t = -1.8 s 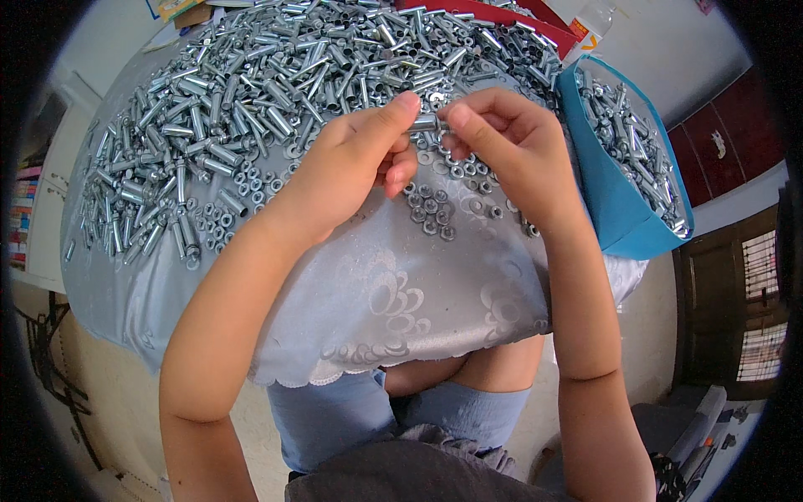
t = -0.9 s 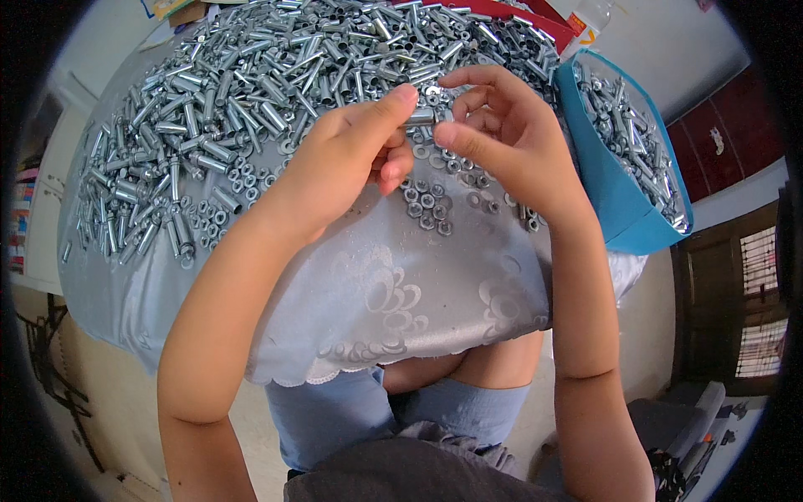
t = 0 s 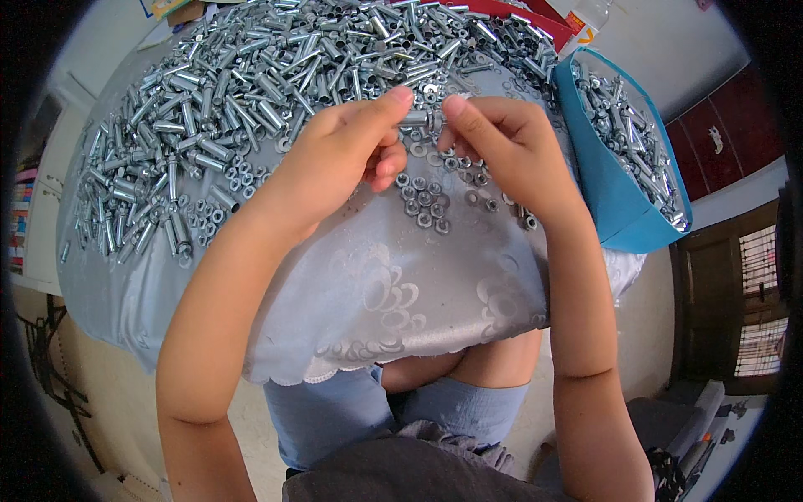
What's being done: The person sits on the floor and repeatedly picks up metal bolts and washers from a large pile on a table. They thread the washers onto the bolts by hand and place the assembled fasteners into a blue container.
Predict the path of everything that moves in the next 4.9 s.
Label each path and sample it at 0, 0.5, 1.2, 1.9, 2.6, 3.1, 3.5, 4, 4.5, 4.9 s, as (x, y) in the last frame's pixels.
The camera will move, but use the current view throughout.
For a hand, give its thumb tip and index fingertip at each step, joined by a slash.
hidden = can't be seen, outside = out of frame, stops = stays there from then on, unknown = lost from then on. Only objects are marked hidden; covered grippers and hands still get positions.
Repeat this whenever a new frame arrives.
silver sleeved anchor bolt: (417, 119) (413, 122) (425, 119) (410, 131) (452, 159) hidden hidden hidden hidden hidden
silver hex nut: (439, 120) (436, 122) (440, 120) (456, 141) (477, 169) hidden hidden hidden hidden hidden
left hand: (408, 84)/(383, 160) (410, 89)/(387, 160) (414, 101)/(395, 160) (438, 130)/(404, 152) (443, 155)/(405, 186) (257, 33)/(280, 41) (352, 84)/(355, 74) (408, 152)/(429, 139) (411, 148)/(406, 136) (407, 145)/(404, 136)
right hand: (438, 133)/(441, 118) (437, 134)/(435, 116) (437, 114)/(438, 153) (450, 96)/(480, 162) (491, 69)/(484, 142) (505, 59)/(474, 105) (507, 61)/(498, 92) (536, 57)/(526, 77) (547, 53)/(534, 73) (581, 56)/(566, 69)

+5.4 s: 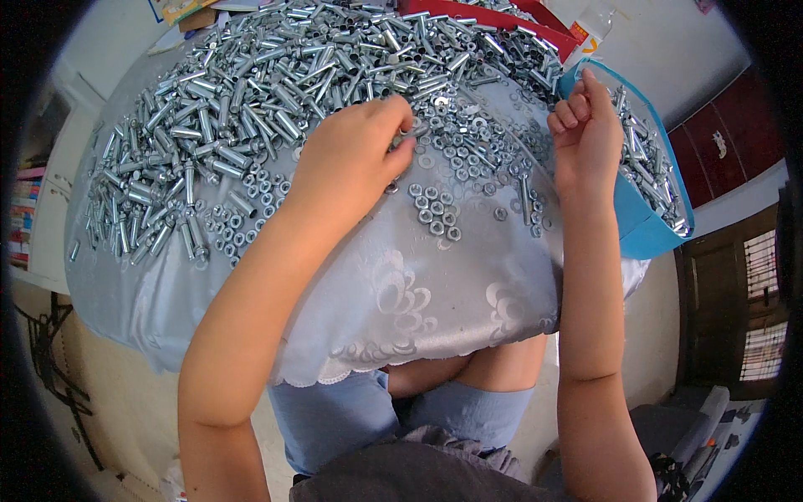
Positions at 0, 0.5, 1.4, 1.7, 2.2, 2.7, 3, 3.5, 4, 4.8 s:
thin silver bolt: (415, 132) (317, 66) (213, 49) (217, 48) (230, 51) (226, 46) (237, 47) (252, 50) (251, 52) (258, 48)
handful of metal sleeves: hidden hidden hidden hidden hidden (531, 57) (512, 79) (531, 78) stops
left hand: (409, 142)/(398, 129) (298, 60)/(296, 65) (212, 57)/(210, 66) (213, 59)/(211, 68) (222, 60)/(222, 70) (221, 58)/(224, 65) (227, 55)/(227, 65) (237, 58)/(235, 70) (245, 64)/(240, 72) (252, 59)/(245, 68)
right hand: (588, 74)/(578, 87) (471, 104)/(472, 92) outside/(520, 11) (536, 20)/(575, 56) (536, 21)/(553, 44) (536, 34)/(548, 53) (499, 45)/(507, 54) (522, 48)/(534, 43) (538, 67)/(555, 66) (530, 56)/(553, 59)

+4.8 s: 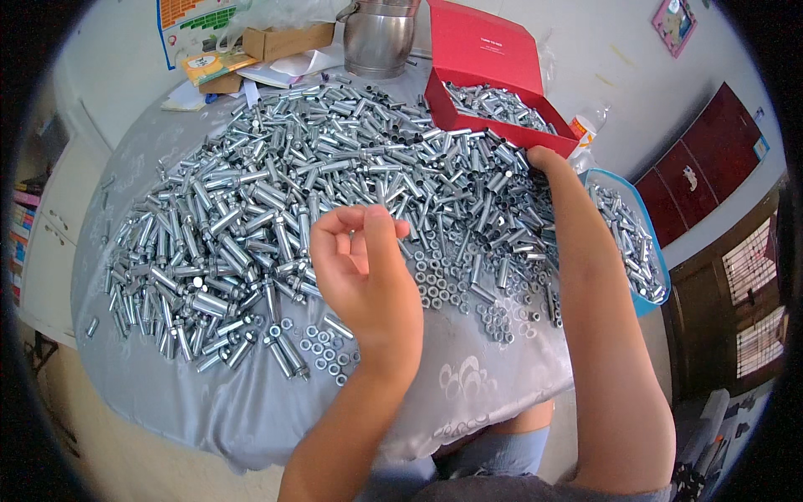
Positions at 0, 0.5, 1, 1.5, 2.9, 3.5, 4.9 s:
thin silver bolt: (380, 198) (375, 195) (381, 192) (388, 195) (450, 217) (480, 248) (483, 274)
handful of metal sleeves: (527, 168) (494, 195) (530, 174) (502, 163) hidden hidden hidden
left hand: (379, 212)/(364, 214) (372, 205)/(358, 206) (386, 204)/(373, 206) (391, 206)/(377, 206) (449, 235)/(438, 221) (469, 256)/(476, 227) (514, 267)/(489, 276)
right hand: (530, 148)/(548, 146) (505, 183)/(505, 186) (536, 158)/(549, 158) (503, 140)/(515, 149) (504, 251)/(503, 231) (503, 257)/(502, 237) (518, 260)/(508, 265)

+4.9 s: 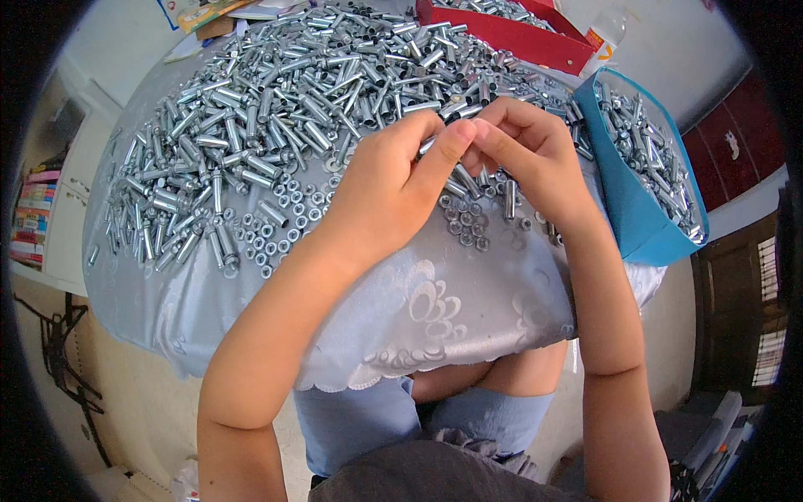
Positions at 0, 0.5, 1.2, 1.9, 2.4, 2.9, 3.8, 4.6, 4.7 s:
thin silver bolt: (429, 143) (431, 127) (244, 64) (275, 64) (264, 63) (371, 95) (365, 89) (335, 70) (316, 62)
silver metal sleeve: hidden (444, 123) (251, 54) (283, 53) (271, 53) (380, 89) (372, 85) (343, 65) (324, 56)
flat silver washer: hidden hidden (346, 158) (346, 158) (339, 152) (401, 75) (384, 81) (354, 57) (335, 48)
left hand: (465, 128)/(446, 153) (424, 96)/(413, 158) (239, 48)/(246, 94) (267, 47)/(272, 96) (260, 47)/(265, 96) (370, 68)/(357, 120) (362, 64)/(361, 113) (326, 48)/(317, 107) (311, 44)/(305, 101)
right hand: (478, 126)/(470, 139) (480, 135)/(477, 154) (380, 160)/(373, 149) (347, 162)/(348, 147) (350, 150)/(354, 143) (415, 69)/(415, 66) (401, 86)/(388, 69) (376, 97)/(361, 48) (371, 117)/(358, 68)

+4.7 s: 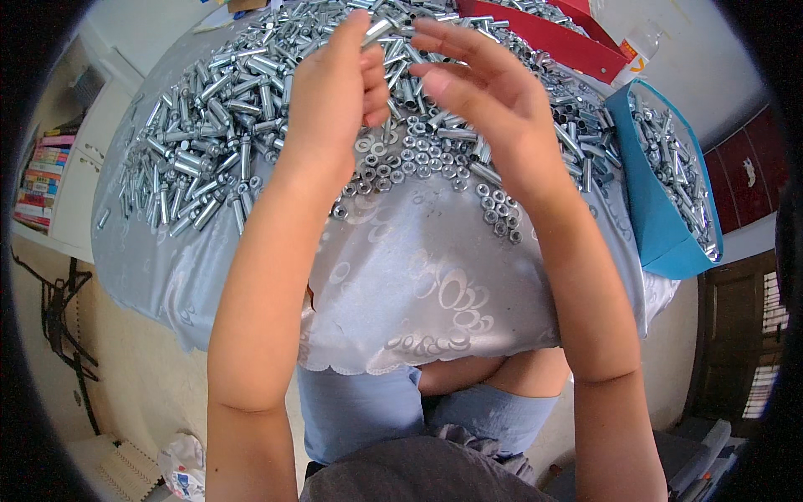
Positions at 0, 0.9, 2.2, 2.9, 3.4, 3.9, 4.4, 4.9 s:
thin silver bolt: (369, 35) (333, 38) (427, 58) (417, 68) (418, 78) (422, 77) (404, 79) (411, 83)
silver metal sleeve: (378, 30) (341, 31) (434, 55) (424, 66) (426, 76) (430, 75) (411, 78) (418, 81)
flat silver washer: (393, 23) (352, 22) (453, 50) (440, 62) (442, 73) (446, 74) (430, 77) (436, 79)
silver hex nut: hidden (380, 157) (463, 45) (443, 61) (447, 68) (452, 74) (437, 75) (441, 74)
left hand: (365, 17)/(354, 72) (328, 18)/(329, 69) (423, 28)/(396, 92) (413, 44)/(386, 95) (423, 53)/(385, 102) (423, 52)/(386, 100) (409, 54)/(368, 99) (415, 59)/(376, 103)
right hand: (425, 95)/(413, 46) (393, 170)/(388, 156) (488, 42)/(468, 57) (447, 65)/(439, 69) (451, 68)/(446, 77) (452, 69)/(448, 70) (438, 80)/(444, 87) (438, 81)/(445, 93)

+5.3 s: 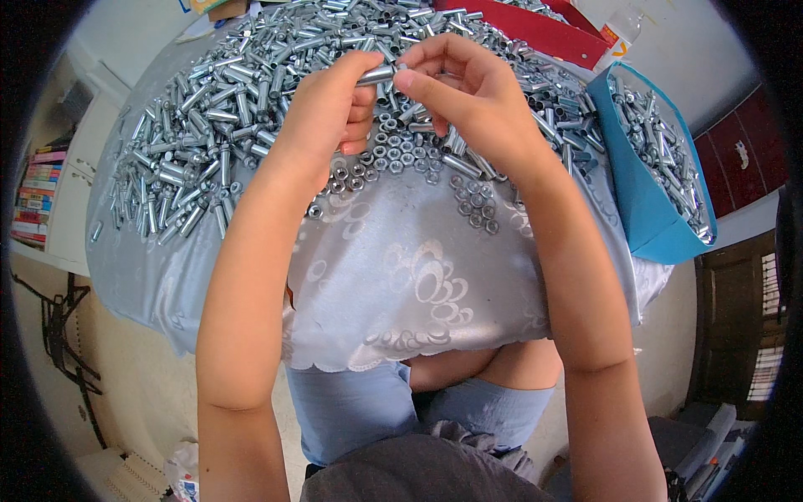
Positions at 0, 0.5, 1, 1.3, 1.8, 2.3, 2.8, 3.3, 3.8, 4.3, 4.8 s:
thin silver bolt: (370, 77) (369, 82) (375, 81) (376, 81) (368, 73) (380, 73) (403, 79) (391, 95) (371, 11) hidden hidden
silver metal sleeve: (378, 75) (375, 82) (383, 81) (384, 81) (376, 73) (386, 72) (407, 78) (393, 92) (375, 14) hidden hidden
silver hex nut: (400, 69) (404, 77) (408, 85) (409, 87) hidden hidden hidden hidden hidden hidden hidden
left hand: (374, 54)/(343, 102) (375, 58)/(355, 102) (373, 56)/(358, 101) (373, 53)/(369, 97) (371, 51)/(356, 95) (377, 49)/(354, 95) (391, 60)/(388, 106) (307, 26)/(320, 42) (275, 32)/(287, 43) (305, 39)/(304, 46) (329, 116)/(355, 79)
right hand: (399, 79)/(409, 78) (388, 82)/(396, 115) (389, 68)/(402, 122) (399, 64)/(406, 115) (398, 77)/(411, 104) (407, 59)/(409, 107) (413, 51)/(418, 100) (408, 78)/(411, 91) (431, 50)/(421, 36) (455, 40)/(445, 34) (453, 42)/(443, 45)

